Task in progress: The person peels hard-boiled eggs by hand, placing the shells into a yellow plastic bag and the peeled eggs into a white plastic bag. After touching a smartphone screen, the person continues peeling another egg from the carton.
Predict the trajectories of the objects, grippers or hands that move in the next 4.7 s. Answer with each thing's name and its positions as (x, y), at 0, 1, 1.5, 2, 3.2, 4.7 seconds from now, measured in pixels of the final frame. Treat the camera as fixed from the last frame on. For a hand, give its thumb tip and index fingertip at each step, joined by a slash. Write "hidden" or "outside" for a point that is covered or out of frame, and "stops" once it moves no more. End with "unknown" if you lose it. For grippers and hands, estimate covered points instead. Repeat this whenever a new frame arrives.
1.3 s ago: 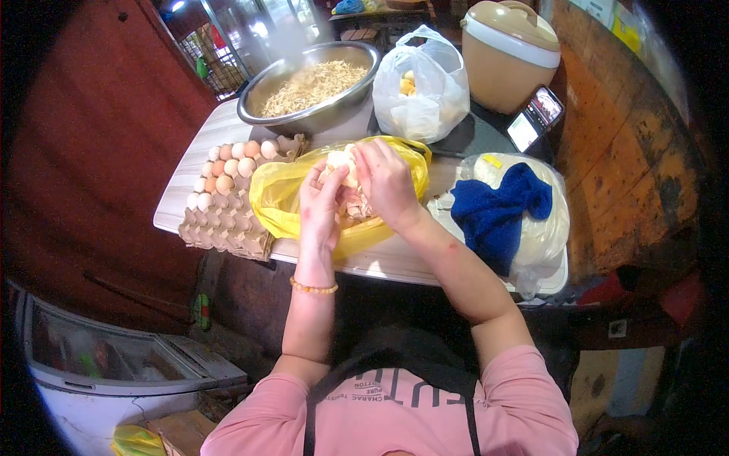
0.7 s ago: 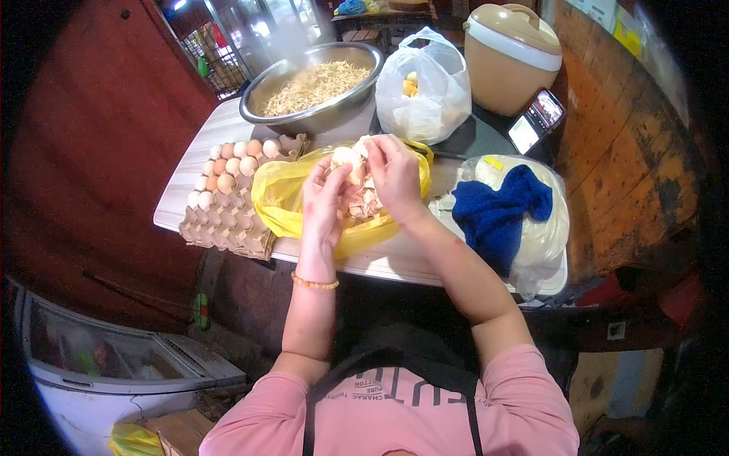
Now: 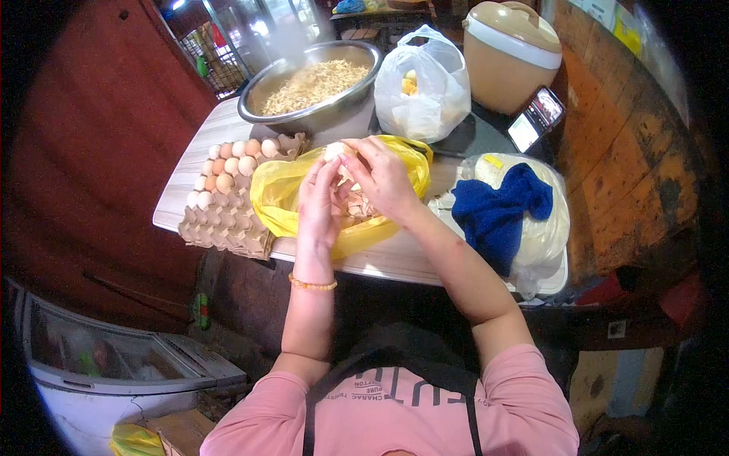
hard-boiled egg: (339, 157) (338, 167) (339, 165) (346, 163) (350, 166) (342, 176)
left hand: (335, 159)/(338, 151) (338, 163)/(325, 150) (340, 163)/(327, 148) (350, 161)/(328, 147) (346, 166)/(349, 159) (336, 171)/(340, 169)
right hand: (348, 155)/(348, 142) (355, 154)/(358, 153) (348, 157)/(344, 146) (361, 148)/(360, 151) (359, 148)/(361, 148) (354, 160)/(358, 159)

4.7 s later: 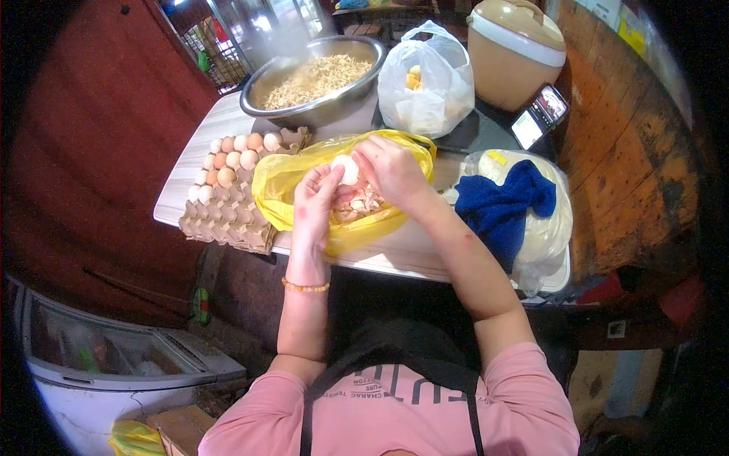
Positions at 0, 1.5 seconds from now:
right hand: (357, 154)/(362, 153) (352, 151)/(349, 139)

